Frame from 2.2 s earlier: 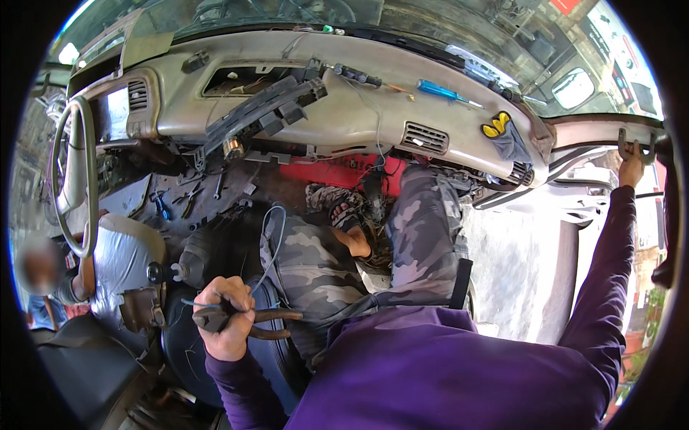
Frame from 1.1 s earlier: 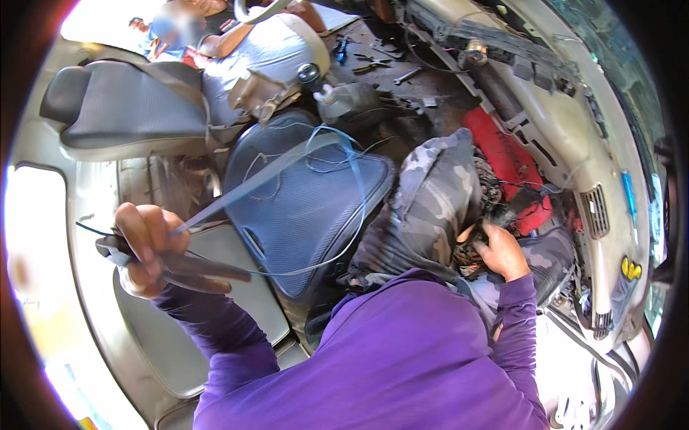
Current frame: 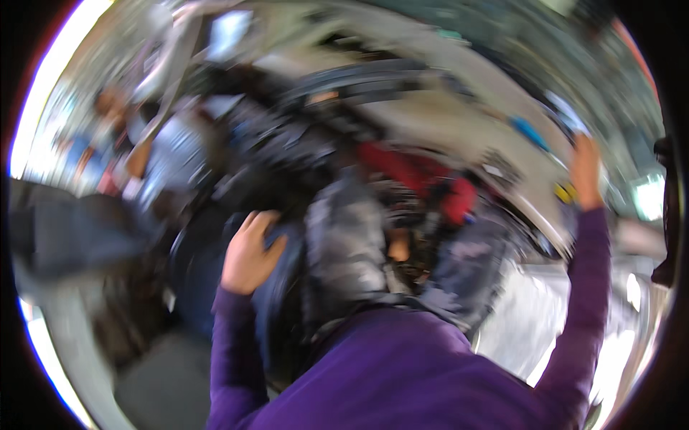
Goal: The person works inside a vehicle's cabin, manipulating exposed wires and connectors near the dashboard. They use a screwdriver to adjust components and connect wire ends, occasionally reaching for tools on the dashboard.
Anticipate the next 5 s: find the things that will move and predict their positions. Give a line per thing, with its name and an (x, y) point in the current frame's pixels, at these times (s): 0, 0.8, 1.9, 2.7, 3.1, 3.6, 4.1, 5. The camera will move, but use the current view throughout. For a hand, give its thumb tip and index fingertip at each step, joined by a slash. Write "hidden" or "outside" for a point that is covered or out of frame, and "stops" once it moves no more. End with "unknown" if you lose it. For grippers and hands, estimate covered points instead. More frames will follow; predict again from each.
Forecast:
thin gray wire with stripped end: hidden (251, 230) (282, 210) (468, 169) (443, 118) (418, 81) (406, 83) (403, 83)
small beige wire connector: hidden hidden hidden hidden (344, 45) (359, 43) stops
left hand: (280, 241)/(275, 220) (231, 246)/(227, 237) (256, 245)/(251, 239) (301, 111)/(297, 102) (339, 50)/(338, 41) (358, 47)/(355, 41) stops
right hand: (575, 148)/(574, 132) (572, 147)/(578, 128) (370, 215)/(363, 204) (556, 52)/(543, 52) (409, 13)/(410, 19) (380, 31)/(384, 36) (372, 42)/(375, 44) (375, 37)/(377, 38)

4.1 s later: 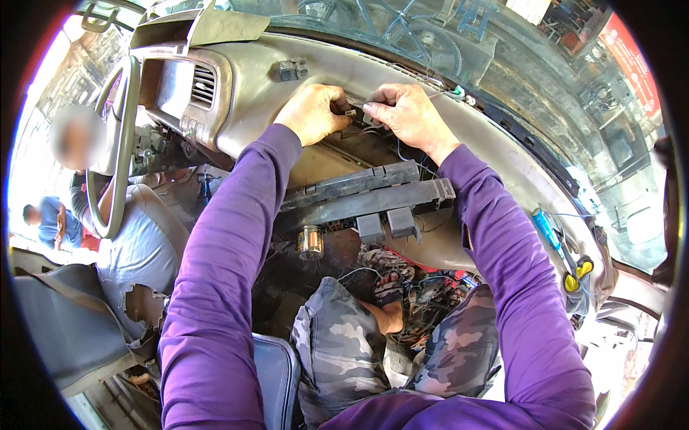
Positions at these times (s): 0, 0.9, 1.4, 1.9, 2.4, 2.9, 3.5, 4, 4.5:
left hand: (347, 121)/(343, 110) (345, 119)/(342, 110) (351, 116)/(347, 107) (349, 121)/(345, 111) (348, 122)/(345, 112) (350, 119)/(360, 79) (349, 119)/(363, 77) (349, 118)/(360, 81) (346, 120)/(360, 84)
right hand: (369, 109)/(372, 110) (373, 102)/(375, 102) (374, 100)/(376, 100) (370, 107)/(372, 106) (369, 108)/(370, 106) (380, 92)/(383, 95) stops

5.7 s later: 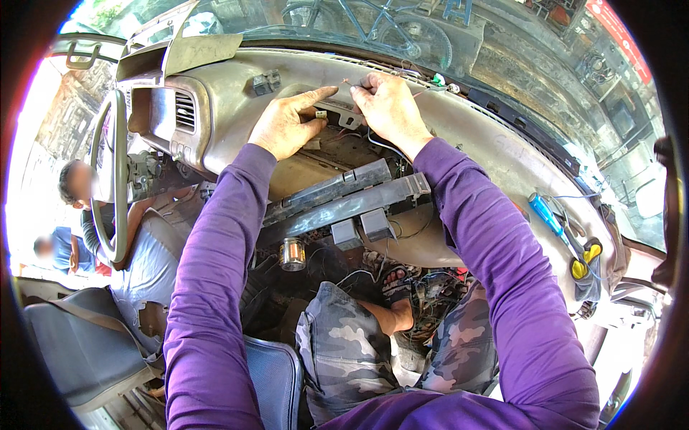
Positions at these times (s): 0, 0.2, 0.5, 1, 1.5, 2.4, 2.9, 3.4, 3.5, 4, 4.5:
left hand: (323, 127)/(334, 88) (323, 126)/(334, 87) (321, 126)/(335, 88) (323, 126)/(337, 96) (321, 124)/(331, 89) (329, 112)/(330, 106) (325, 111)/(327, 107) (324, 111)/(327, 109) (323, 112)/(327, 109) (322, 121)/(324, 106) (326, 126)/(324, 96)
right hand: (353, 92)/(357, 95) (352, 93)/(356, 96) (351, 93)/(355, 96) (351, 94)/(356, 94) (351, 98)/(352, 96) (341, 104)/(344, 102) (340, 107)/(342, 104) (338, 109)/(339, 106) (337, 110)/(339, 106) (346, 94)/(347, 93) (344, 106)/(346, 103)

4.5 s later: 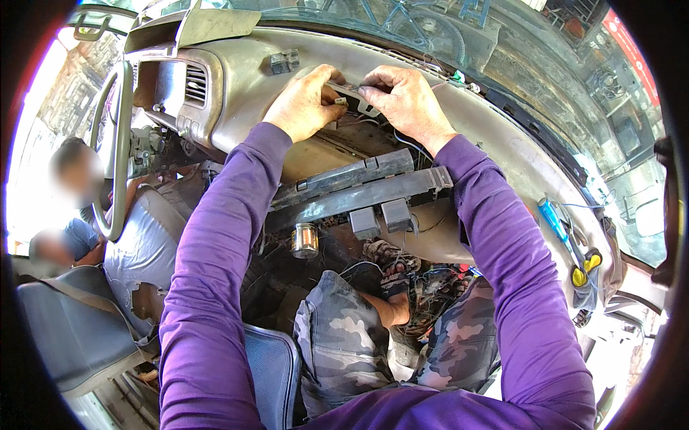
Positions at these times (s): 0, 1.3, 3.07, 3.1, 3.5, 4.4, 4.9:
thin gray wire with stripped end: (405, 141) (403, 143) (436, 350) (442, 341) (456, 216) (412, 152) (414, 143)
small beige wire connector: (340, 101) (339, 102) (326, 88) (324, 88) (328, 75) (339, 82) (343, 83)
left hand: (342, 110)/(342, 80) (340, 110)/(345, 62) (333, 95)/(331, 86) (332, 94)/(331, 85) (333, 85)/(334, 80) (342, 96)/(342, 92) (341, 98)/(342, 91)
right hand: (364, 92)/(366, 90) (357, 97)/(358, 93) (459, 363)/(456, 359) (463, 359)/(461, 355) (409, 93)/(414, 85) (349, 101)/(354, 98) (359, 94)/(361, 91)

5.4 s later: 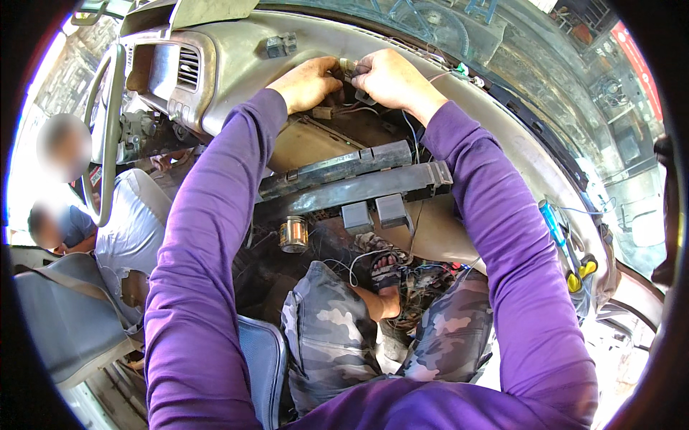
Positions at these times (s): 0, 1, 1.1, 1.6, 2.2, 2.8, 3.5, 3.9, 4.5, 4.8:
rusty pliers: (576, 239) (576, 239) (576, 239) (576, 239) (576, 239) (578, 233) (648, 212) hidden (373, 80) (373, 82)
thin gray wire with stripped end: (412, 131) (456, 322) (438, 331) (460, 380) hidden hidden hidden hidden hidden hidden
small beige wire connector: (347, 66) (338, 58) (334, 57) (330, 56) (318, 59) (330, 61) (338, 62) (345, 61) (350, 58) (352, 59)
left hand: (340, 85)/(343, 78) (340, 76)/(338, 68) (341, 76)/(338, 67) (332, 72)/(334, 67) (321, 73)/(325, 71) (327, 76)/(332, 73) (340, 79)/(334, 72) (340, 78)/(344, 75) (342, 76)/(347, 70) (345, 76)/(350, 71)
right hand: (357, 79)/(361, 77) (587, 290)/(559, 283) (537, 326)/(507, 322) (536, 391)/(534, 394) (565, 304)/(573, 292) (575, 240)/(576, 226) (623, 244)/(615, 222) unknown

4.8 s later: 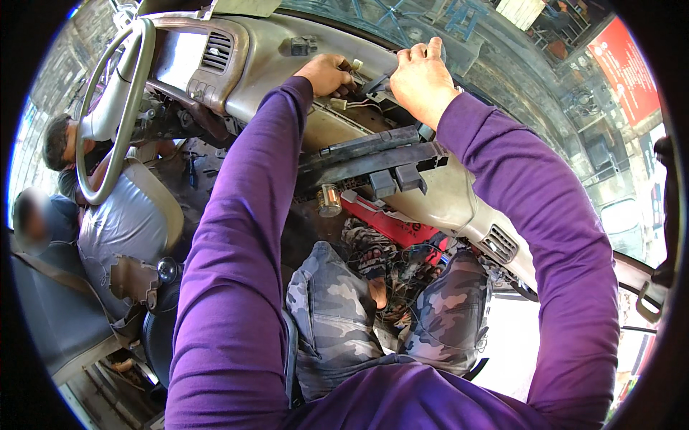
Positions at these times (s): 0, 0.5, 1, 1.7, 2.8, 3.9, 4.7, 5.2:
rusty pliers: (379, 84) (376, 85) (371, 89) (492, 118) (431, 81) (432, 33) (389, 72) (376, 75)
small beige wire connector: (355, 64) (356, 64) (345, 69) (344, 67) (343, 77) (349, 71) stops
left hand: (349, 79)/(352, 75) (350, 80)/(351, 75) (355, 69)/(348, 77) (350, 71)/(349, 69) (352, 67)/(348, 73) (346, 59)/(351, 64) (353, 62)/(357, 67) (353, 64)/(353, 68)
right hand: (409, 83)/(409, 68) (405, 87)/(406, 80) (400, 87)/(403, 81) (495, 138)/(504, 134) (438, 101)/(450, 79) (425, 36)/(413, 44) (397, 86)/(406, 80) (382, 89)/(396, 90)

